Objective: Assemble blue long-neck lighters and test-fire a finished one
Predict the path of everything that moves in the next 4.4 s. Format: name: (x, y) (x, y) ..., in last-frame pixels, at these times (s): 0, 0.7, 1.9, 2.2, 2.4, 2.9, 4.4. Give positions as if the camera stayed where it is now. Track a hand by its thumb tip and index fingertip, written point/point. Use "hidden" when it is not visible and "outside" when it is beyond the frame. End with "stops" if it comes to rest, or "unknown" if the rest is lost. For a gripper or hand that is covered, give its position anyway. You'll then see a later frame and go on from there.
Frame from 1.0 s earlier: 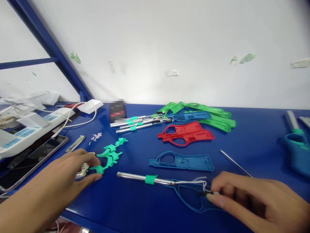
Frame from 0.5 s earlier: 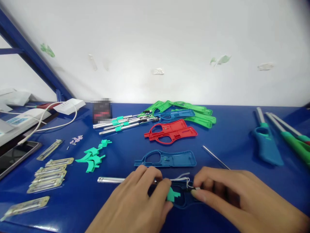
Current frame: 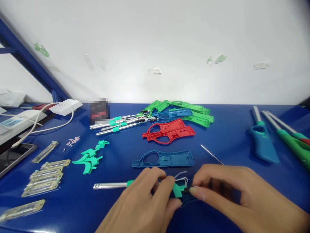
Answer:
green plastic trigger: (177, 190) (182, 187) (184, 186) (184, 187) (184, 187) (186, 184) (190, 188)
partly assembled blue lighter with metal neck: (165, 190) (167, 189) (170, 186) (169, 187) (169, 187) (168, 184) (176, 189)
left hand: (171, 195)/(175, 184) (178, 195)/(183, 182) (175, 192)/(186, 182) (173, 192)/(186, 181) (176, 193)/(185, 188) (181, 191)/(185, 180) (188, 191)/(187, 185)
right hand: (186, 187)/(195, 199) (188, 182)/(197, 196) (186, 186)/(196, 194) (191, 186)/(196, 197) (191, 187)/(197, 196) (189, 187)/(198, 195) (191, 173)/(211, 194)

